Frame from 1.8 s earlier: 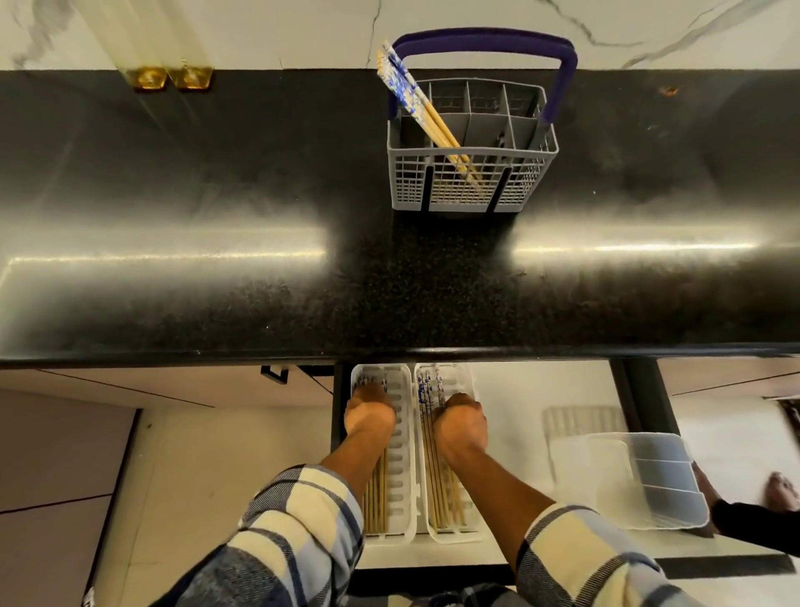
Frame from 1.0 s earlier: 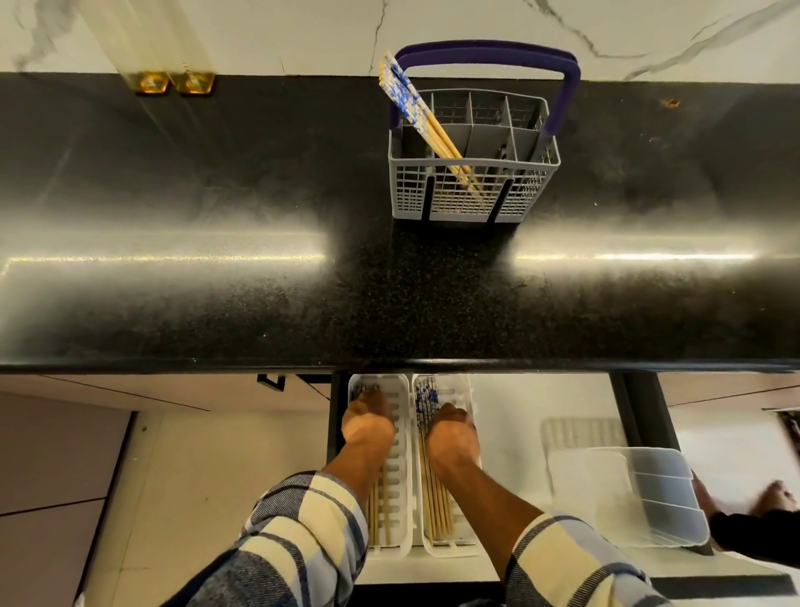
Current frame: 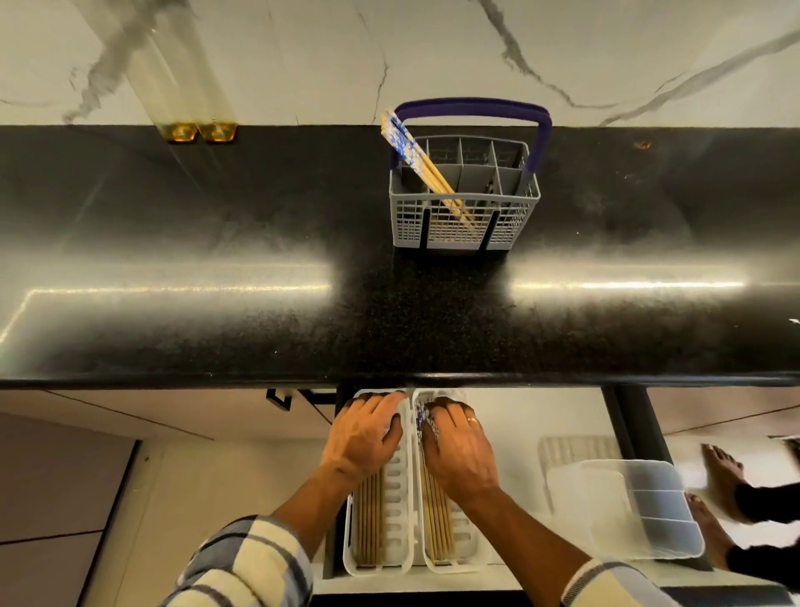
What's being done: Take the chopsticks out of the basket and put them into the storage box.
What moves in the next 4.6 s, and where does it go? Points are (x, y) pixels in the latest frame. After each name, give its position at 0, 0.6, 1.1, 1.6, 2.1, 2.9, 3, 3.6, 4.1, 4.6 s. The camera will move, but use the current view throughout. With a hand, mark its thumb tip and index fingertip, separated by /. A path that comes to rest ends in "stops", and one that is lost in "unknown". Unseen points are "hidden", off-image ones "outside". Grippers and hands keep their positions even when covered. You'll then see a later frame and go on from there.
pair of wooden chopsticks with blue-patterned tops: hidden hidden hidden hidden hidden (425, 165) (421, 164) (341, 44) (356, 77) (390, 207)
pair of wooden chopsticks with blue-patterned tops: hidden hidden hidden hidden hidden (442, 166) (442, 161) (467, 57) (471, 76) (465, 222)
left hand: (403, 424)/(404, 395) (404, 225)/(396, 186) (395, 125)/(357, 82) (417, 148)/(420, 172) (414, 152)/(423, 167) (411, 151)/(417, 157) (405, 145)/(412, 150) outside outside (383, 136)/(387, 137)
right hand: (422, 422)/(425, 409) (447, 214)/(451, 199) (465, 135)/(465, 133) (432, 162)/(434, 172) (421, 161)/(413, 167) (427, 155)/(422, 162) (429, 147)/(422, 155) (454, 23)/(455, 17) (462, 24)/(461, 27) (459, 182)/(456, 182)

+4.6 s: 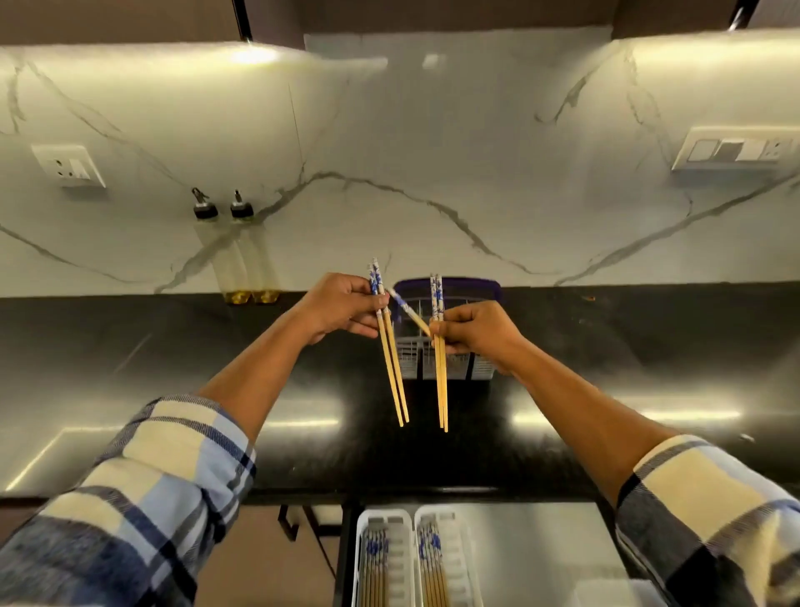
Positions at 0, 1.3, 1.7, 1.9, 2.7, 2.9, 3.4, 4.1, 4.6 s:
pair of wooden chopsticks with blue-patterned tops: (389, 345) (395, 604) outside outside outside hidden hidden hidden hidden
pair of wooden chopsticks with blue-patterned tops: (440, 354) outside outside outside outside hidden hidden hidden hidden
left hand: (384, 304)/(386, 304) (400, 566)/(396, 564) (397, 572)/(390, 571) (393, 569)/(385, 571) (389, 574)/(381, 561) (387, 590)/(380, 570) (387, 599)/(382, 582) (408, 575)/(402, 567) (429, 410)/(421, 393)
right hand: (434, 329)/(433, 329) (447, 582)/(446, 579) (445, 574)/(449, 577) (451, 576)/(454, 575) (449, 575)/(453, 567) (447, 579)/(451, 569) (445, 588)/(444, 582) (434, 566)/(432, 560) (432, 417)/(430, 414)

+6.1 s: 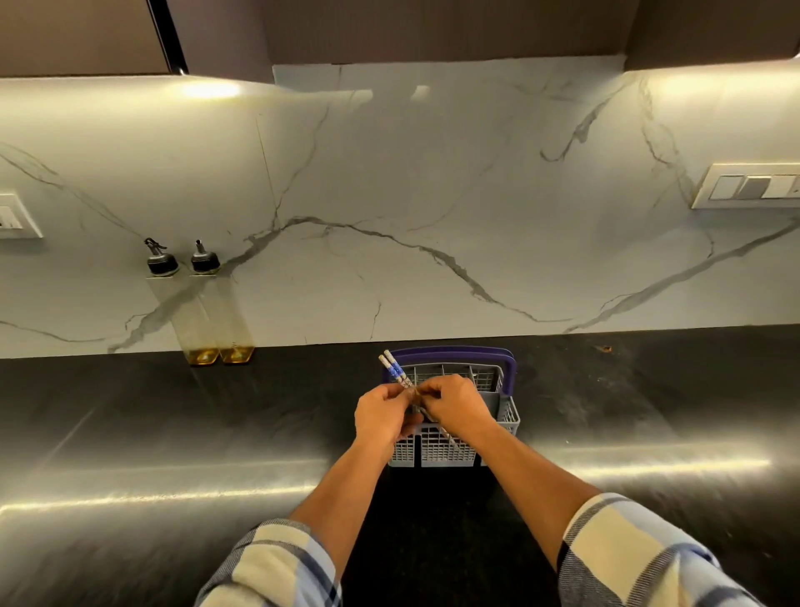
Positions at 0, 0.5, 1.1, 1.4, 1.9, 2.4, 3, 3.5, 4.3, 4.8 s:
wooden chopstick with blue-patterned top: (414, 399) (392, 360) (391, 410) (400, 451) outside outside outside outside outside hidden
wooden chopstick with blue-patterned top: (421, 399) (444, 355) (472, 413) (478, 440) outside outside outside outside outside hidden
left hand: (408, 390)/(409, 387) (382, 333)/(385, 330) (385, 373)/(390, 366) (396, 431)/(399, 421) outside outside outside outside outside outside
right hand: (421, 396)/(414, 397) (441, 351)/(438, 339) (473, 402)/(465, 389) (479, 436)/(473, 423) outside outside outside outside outside outside

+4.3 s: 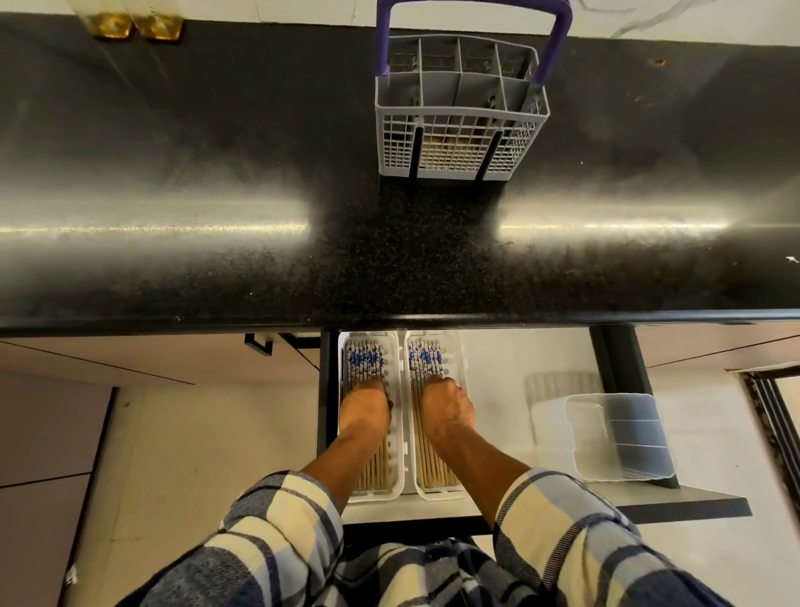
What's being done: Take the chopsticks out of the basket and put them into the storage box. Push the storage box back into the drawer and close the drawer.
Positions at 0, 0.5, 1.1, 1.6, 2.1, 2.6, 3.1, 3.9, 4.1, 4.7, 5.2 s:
kitchen drawer with black edges: (494, 426) (494, 426) (494, 426) (494, 426) (494, 426) (494, 426) (500, 423) (493, 388) (492, 378) (485, 354) (472, 344)
left hand: (381, 402)/(378, 396) (379, 405)/(383, 402) (394, 406)/(385, 378) (415, 438)/(388, 386) (419, 467)/(390, 420) (425, 468)/(396, 414) (426, 463)/(398, 414) (419, 393)/(394, 344) (421, 388)/(401, 338) (426, 387)/(408, 295) (365, 347)/(355, 275)
right hand: (431, 404)/(433, 395) (435, 405)/(432, 402) (433, 425)/(430, 394) (448, 434)/(455, 379) (452, 464)/(466, 425) (446, 464)/(459, 425) (445, 460)/(457, 414) (449, 389)/(464, 342) (448, 385)/(465, 337) (448, 389)/(462, 304) (525, 339)/(545, 280)

